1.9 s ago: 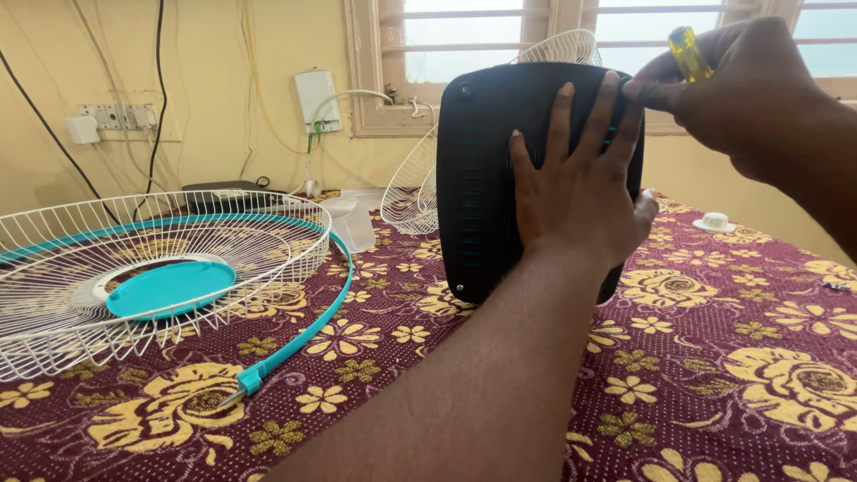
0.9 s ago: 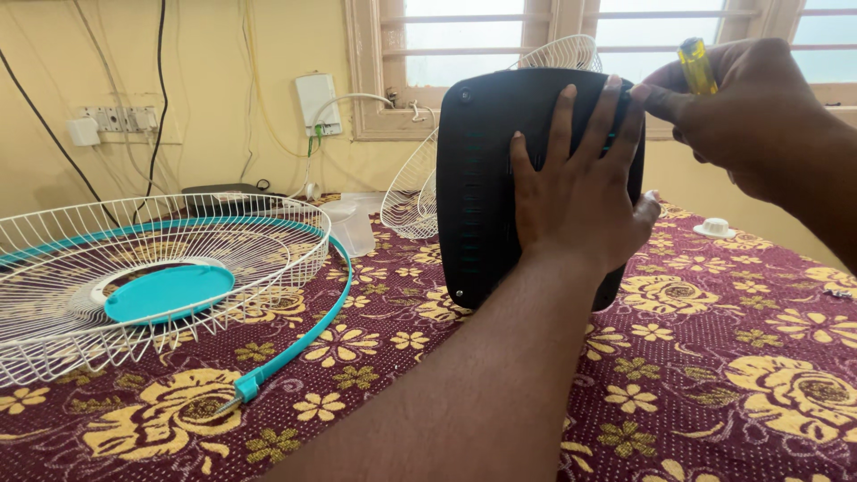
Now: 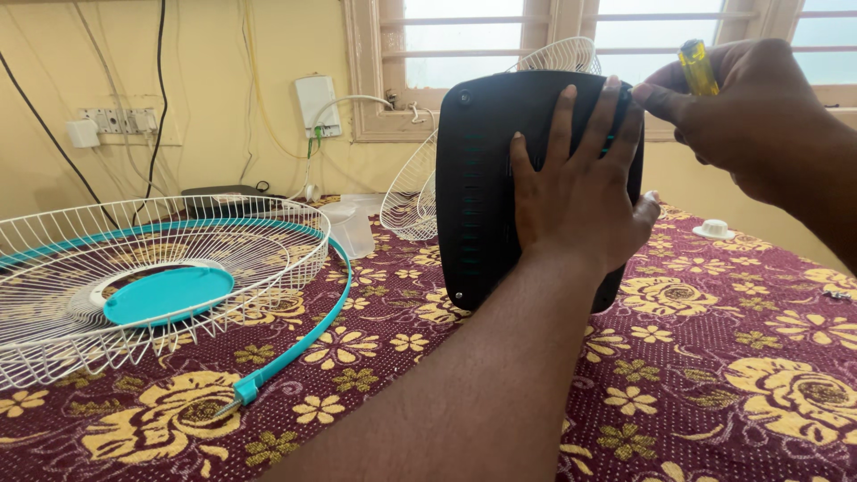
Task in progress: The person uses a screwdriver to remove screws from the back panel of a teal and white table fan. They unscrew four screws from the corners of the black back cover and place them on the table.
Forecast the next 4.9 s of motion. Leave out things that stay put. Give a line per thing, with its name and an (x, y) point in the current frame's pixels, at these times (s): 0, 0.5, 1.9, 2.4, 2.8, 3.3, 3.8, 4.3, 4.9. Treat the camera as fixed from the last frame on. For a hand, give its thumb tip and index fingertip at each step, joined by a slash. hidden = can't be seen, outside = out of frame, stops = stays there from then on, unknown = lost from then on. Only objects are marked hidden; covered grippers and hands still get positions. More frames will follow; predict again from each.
yellow-handled screwdriver: (704, 86) (703, 91) (678, 121) (660, 109) (598, 176) (520, 279) (497, 301) (500, 305) (477, 309)
small silver screw: (631, 92) (629, 95) hidden (565, 124) (447, 194) hidden hidden hidden hidden
left hand: (648, 203)/(633, 100) (648, 211)/(631, 100) (591, 129)/(592, 113) (568, 130)/(557, 116) (456, 198)/(446, 201) (415, 275)/(406, 279) (407, 298)/(397, 294) (402, 295)/(392, 297) (401, 299)/(400, 293)
right hand: (643, 93)/(655, 98) (642, 98)/(654, 102) (617, 129)/(618, 132) (588, 109)/(592, 139) (663, 62)/(535, 165) (478, 243)/(470, 266) (452, 286)/(447, 302) (455, 278)/(445, 306) (428, 292)/(435, 316)

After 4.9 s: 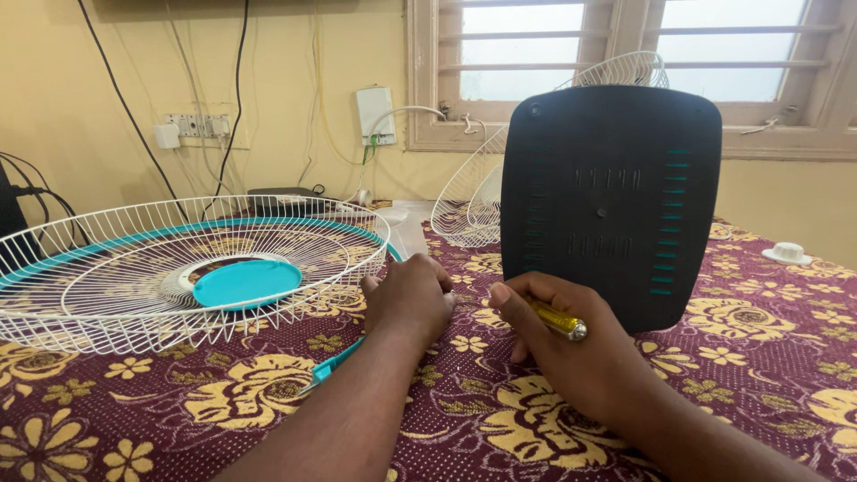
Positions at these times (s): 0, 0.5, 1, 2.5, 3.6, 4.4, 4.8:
yellow-handled screwdriver: (536, 311) (530, 309) (547, 308) (616, 98) (604, 86) (603, 82) (605, 76)
left hand: (453, 299)/(452, 293) (454, 300)/(442, 282) (455, 259)/(437, 236) (596, 246)/(504, 164) (578, 207)/(502, 147) (548, 114)/(537, 97) (548, 113)/(535, 96)
right hand: (489, 290)/(492, 315) (488, 294)/(489, 311) (510, 293)/(497, 307) (601, 91)/(605, 98) (596, 92)/(613, 86) (599, 84)/(613, 81) (598, 67)/(619, 71)

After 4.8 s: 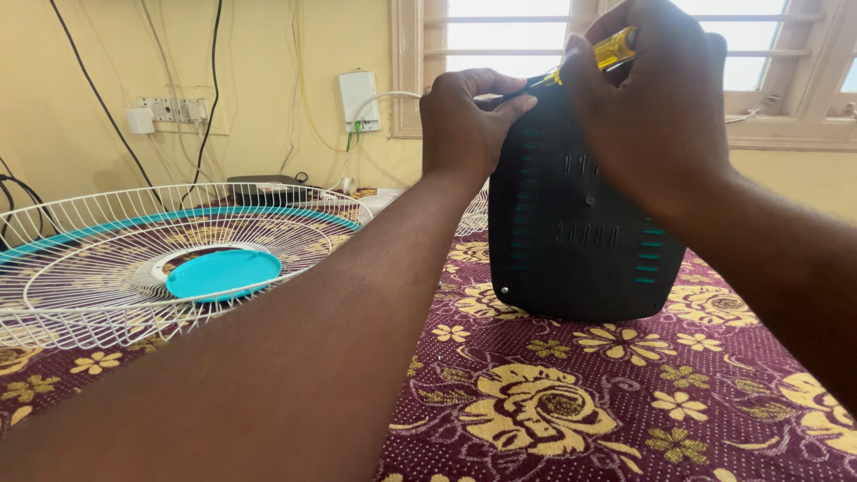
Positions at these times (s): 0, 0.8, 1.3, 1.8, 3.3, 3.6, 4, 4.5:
yellow-handled screwdriver: (589, 60) (589, 70) (592, 69) (598, 67) (581, 69) (581, 70) (585, 64) (586, 78)
right hand: (582, 50)/(604, 55) (575, 75)/(600, 58) (581, 60)/(603, 62) (583, 55)/(605, 51) (557, 78)/(575, 63) (560, 65)/(573, 60) (569, 65)/(584, 39) (560, 73)/(589, 62)

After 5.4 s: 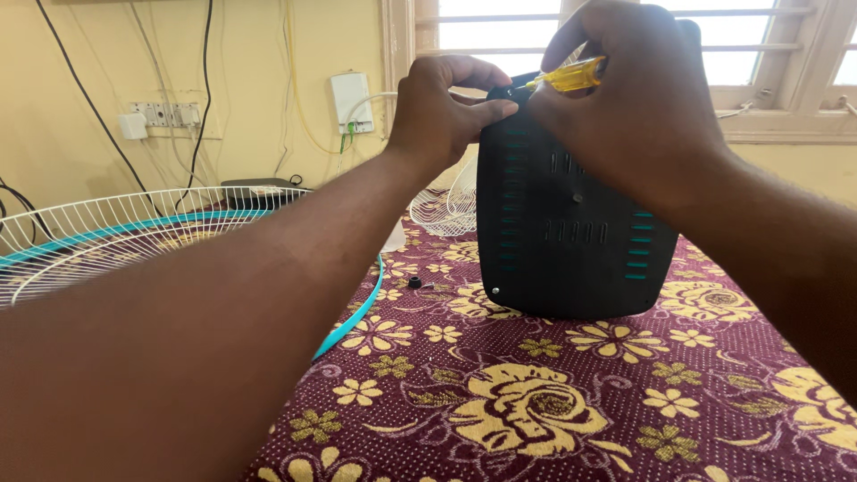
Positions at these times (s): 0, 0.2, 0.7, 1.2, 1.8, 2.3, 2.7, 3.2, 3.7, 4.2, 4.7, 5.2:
yellow-handled screwdriver: (561, 79) (563, 83) (573, 79) (572, 79) (561, 88) (559, 93) (657, 30) (579, 72) (562, 78) (557, 81) (551, 86) (560, 83)
right hand: (543, 93)/(571, 71) (539, 93)/(565, 71) (552, 70)/(573, 64) (549, 74)/(571, 65) (532, 98)/(564, 75) (534, 106)/(565, 92) (616, 26)/(597, 39) (534, 86)/(538, 89) (527, 91)/(526, 87) stops

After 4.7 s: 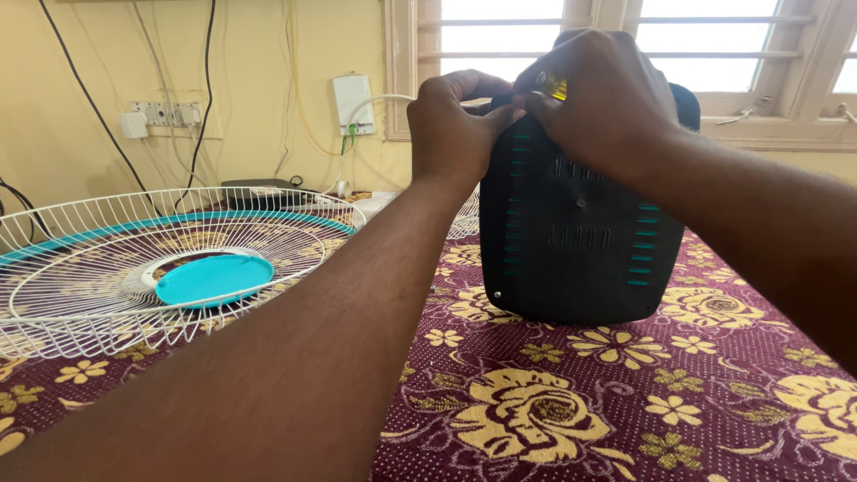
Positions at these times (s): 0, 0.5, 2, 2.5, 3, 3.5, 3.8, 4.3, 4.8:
yellow-handled screwdriver: (554, 88) (564, 85) (558, 62) (590, 38) (601, 65) (579, 79) (583, 81) (575, 82) (565, 93)
right hand: (529, 94)/(524, 89) (527, 96)/(528, 84) (523, 88)/(530, 82) (541, 60)/(563, 65) (589, 40)/(585, 65) (566, 68)/(570, 79) (567, 65)/(571, 83) (553, 66)/(566, 76) (531, 102)/(553, 85)

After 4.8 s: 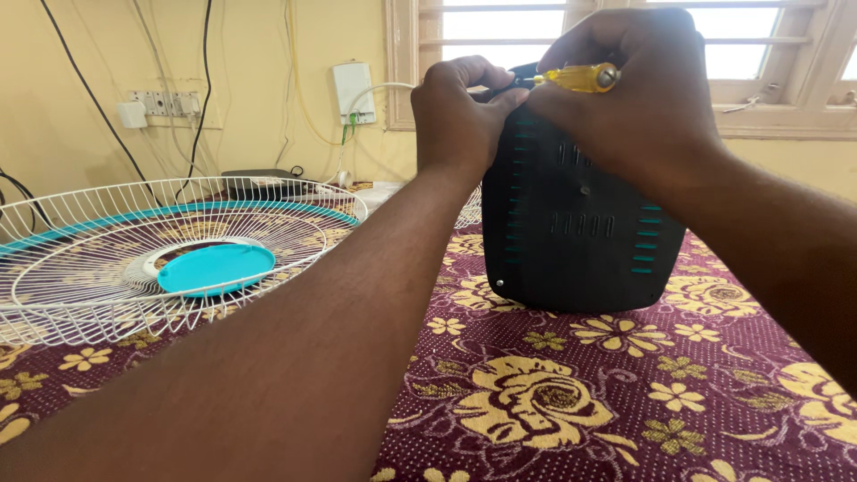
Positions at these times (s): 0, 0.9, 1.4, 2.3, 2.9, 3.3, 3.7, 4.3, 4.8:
yellow-handled screwdriver: (568, 78) (584, 48) (565, 58) (554, 92) (556, 57) (563, 60) (577, 33) (575, 52) (564, 81)
right hand: (533, 87)/(556, 69) (542, 68)/(552, 69) (528, 78)/(531, 71) (525, 85)/(523, 81) (525, 79)/(533, 75) (521, 79)/(531, 80) (525, 80)/(542, 67) (520, 92)/(526, 81) (524, 94)/(536, 83)

